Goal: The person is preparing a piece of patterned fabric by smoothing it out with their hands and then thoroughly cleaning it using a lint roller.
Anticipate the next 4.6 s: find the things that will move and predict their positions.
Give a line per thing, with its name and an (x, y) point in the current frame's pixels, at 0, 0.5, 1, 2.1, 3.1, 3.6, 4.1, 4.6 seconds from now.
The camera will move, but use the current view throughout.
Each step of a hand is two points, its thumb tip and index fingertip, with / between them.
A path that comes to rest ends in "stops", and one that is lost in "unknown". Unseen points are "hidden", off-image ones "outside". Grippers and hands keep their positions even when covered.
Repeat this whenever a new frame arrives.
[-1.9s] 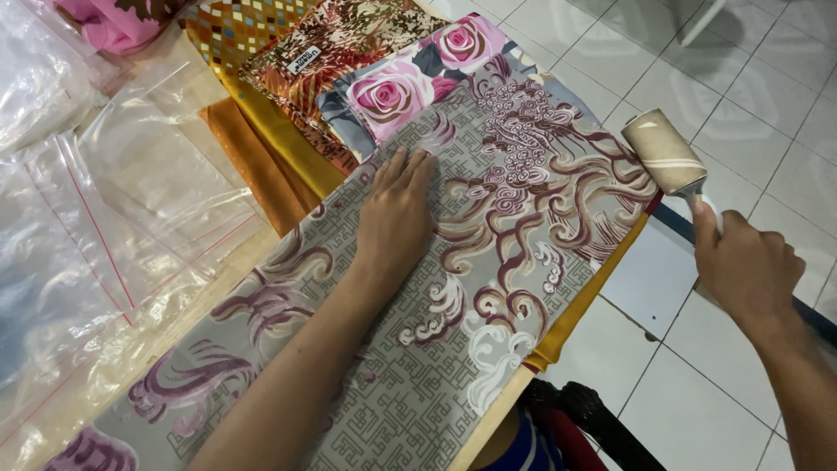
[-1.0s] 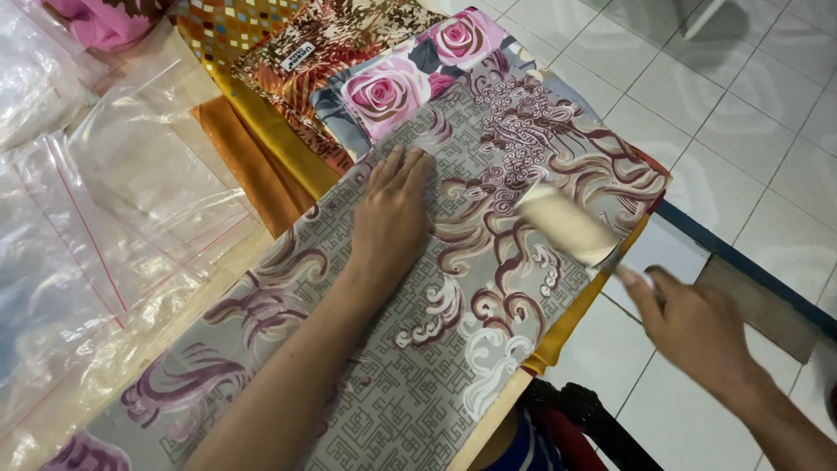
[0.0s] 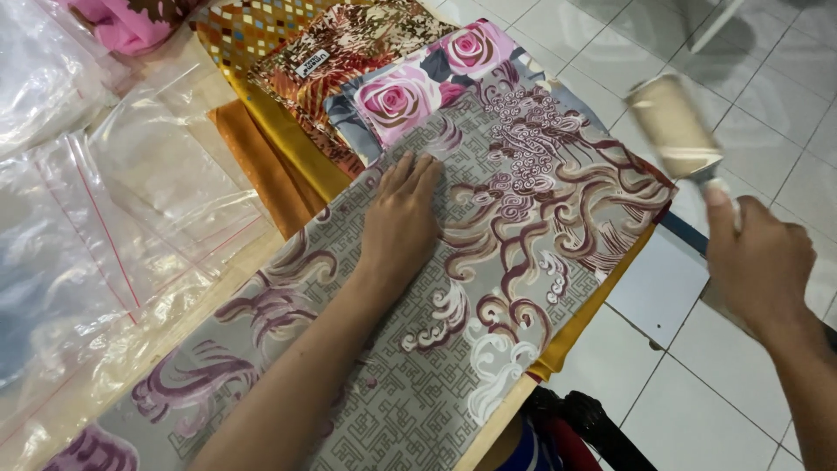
lint roller with white handle: (677, 133) (628, 136) (580, 210) (578, 229) (642, 176) (548, 310) (664, 170) (606, 226)
right hand: (712, 198)/(732, 234) (670, 181)/(695, 204) (646, 253)/(674, 273) (636, 283)/(657, 304) (695, 223)/(703, 259) (624, 348)/(641, 365) (707, 216)/(729, 264) (666, 260)/(679, 304)

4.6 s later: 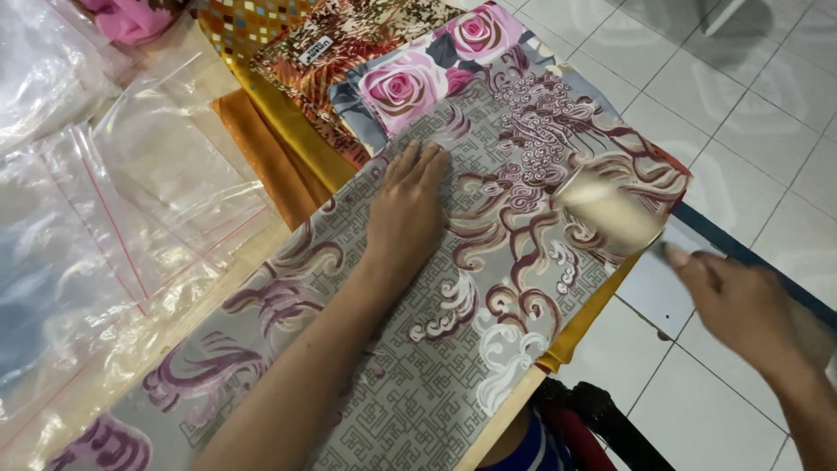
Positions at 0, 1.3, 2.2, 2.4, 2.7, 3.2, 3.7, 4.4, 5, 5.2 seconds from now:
lint roller with white handle: (617, 216) (565, 328) (598, 329) (642, 259) (631, 292) (652, 224) (660, 228) (623, 209) (651, 150) (578, 249)
left hand: (423, 192)/(447, 153) (426, 187)/(440, 148) (429, 189)/(441, 147) (428, 188)/(441, 148) (427, 187)/(441, 148) (425, 191)/(441, 148) (424, 188)/(440, 148) (426, 186)/(441, 148) (463, 199)/(487, 185) (409, 219)/(426, 202)
right hand: (680, 251)/(693, 296) (653, 358)/(668, 370) (680, 369)/(704, 402) (711, 310)/(726, 352) (709, 355)/(706, 369) (713, 273)/(719, 311) (726, 279)/(735, 319) (699, 268)/(699, 296) (702, 206)/(709, 257) (657, 298)/(664, 318)

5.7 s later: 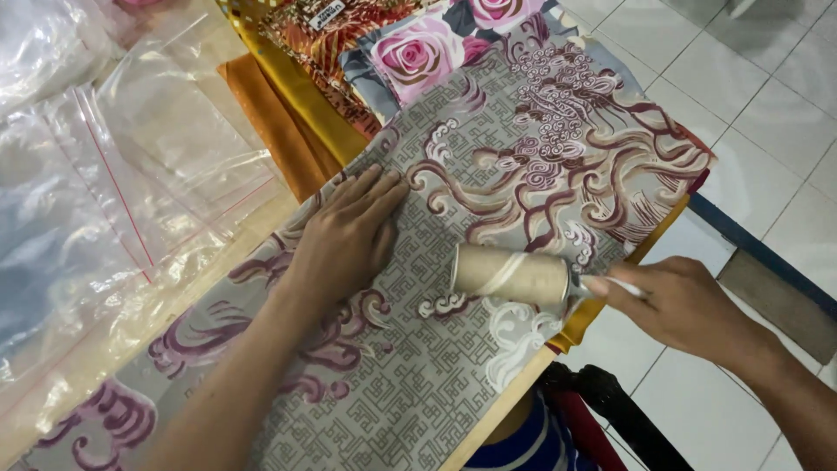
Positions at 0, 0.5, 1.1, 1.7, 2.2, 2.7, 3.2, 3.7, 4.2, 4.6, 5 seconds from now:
lint roller with white handle: (521, 277) (556, 286) (570, 320) (562, 294) (518, 309) (505, 272) (518, 325) (522, 347) (475, 326) (485, 368) (498, 404)
left hand: (394, 219)/(409, 182) (393, 219)/(408, 182) (391, 220)/(407, 182) (391, 218)/(406, 182) (410, 222)/(415, 174) stops
right hand: (599, 290)/(641, 305) (634, 286)/(659, 312) (648, 309)/(671, 334) (645, 289)/(658, 319) (595, 324)/(597, 325) (584, 300)/(613, 324) (606, 327)/(635, 350) (602, 339)/(622, 342) (558, 338)/(559, 322) (569, 356)/(573, 364) (574, 385)/(605, 376)

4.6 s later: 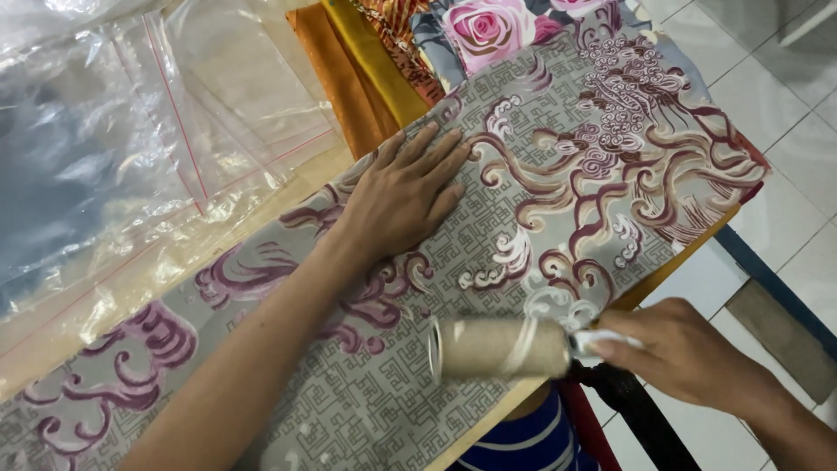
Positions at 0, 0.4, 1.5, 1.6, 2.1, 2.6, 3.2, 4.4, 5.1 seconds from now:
lint roller with white handle: (510, 348) (515, 385) (591, 325) (610, 351) (587, 367) (533, 352) (540, 390) (467, 291) (479, 272)
right hand: (599, 345)/(599, 355) (595, 376)/(627, 372) (657, 302)/(681, 321) (674, 313)/(694, 325) (645, 328)/(665, 337) (605, 333)/(607, 342) (606, 356)/(639, 357) (550, 295)/(560, 280) (566, 290)/(561, 266)

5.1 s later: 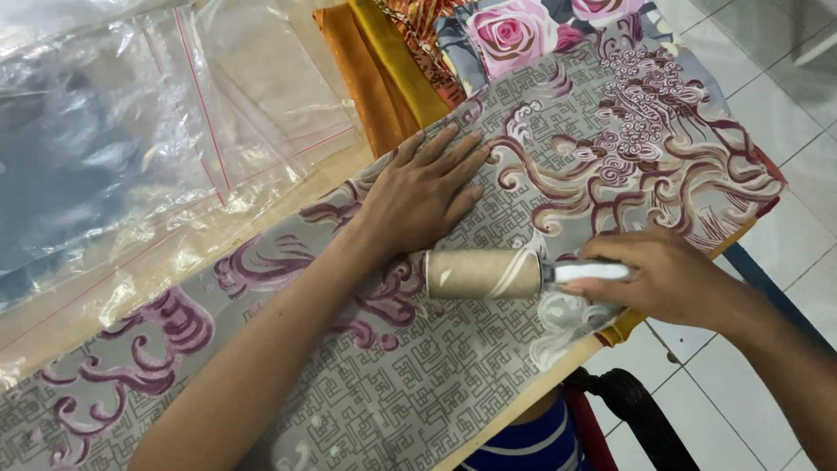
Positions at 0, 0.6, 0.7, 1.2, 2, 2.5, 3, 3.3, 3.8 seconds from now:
lint roller with white handle: (493, 273) (563, 310) (585, 344) (587, 317) (484, 128) (537, 169) (527, 137) (490, 82) (488, 120)
left hand: (482, 192)/(490, 145) (484, 192)/(492, 144) (483, 192)/(492, 143) (483, 179)/(490, 142) (565, 396)/(604, 374) (559, 389)/(602, 378) (566, 395)/(609, 374) (566, 309)/(563, 308) (422, 233)/(396, 167)
right hand: (580, 296)/(575, 271) (636, 302)/(673, 313) (655, 323)/(679, 332) (659, 298)/(663, 304) (554, 106)/(546, 102) (607, 127)/(592, 129) (602, 110)/(581, 101) (567, 83)/(562, 70) (564, 104)/(554, 95)

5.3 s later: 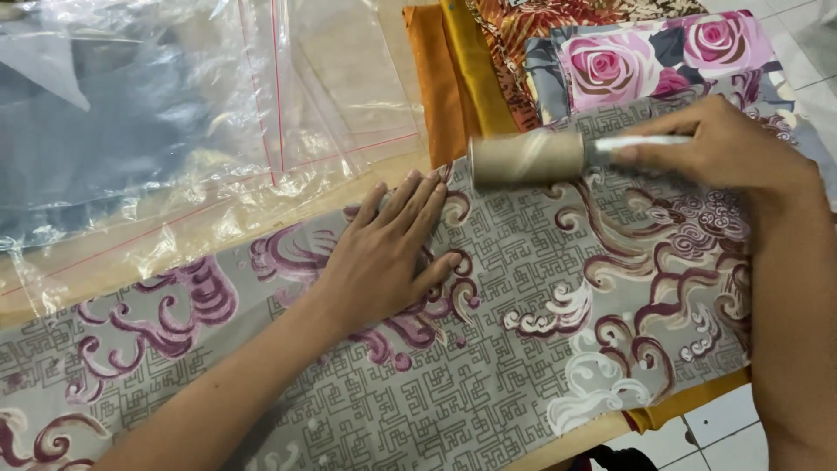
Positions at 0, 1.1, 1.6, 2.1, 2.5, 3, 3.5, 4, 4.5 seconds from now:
lint roller with white handle: (538, 158) (546, 129) (544, 159) (533, 165) (559, 264) (570, 300) (600, 381) (623, 405) (561, 442)
left hand: (458, 260)/(445, 185) (459, 259)/(446, 184) (451, 247)/(446, 184) (447, 237)/(433, 174) stops
right hand: (623, 155)/(616, 148) (635, 146)/(626, 131) (639, 158)/(623, 142) (627, 162)/(614, 149) (649, 221)/(619, 214) (657, 247)/(624, 250) (690, 347)/(656, 333) (721, 382)/(683, 360) (658, 441)/(634, 423)

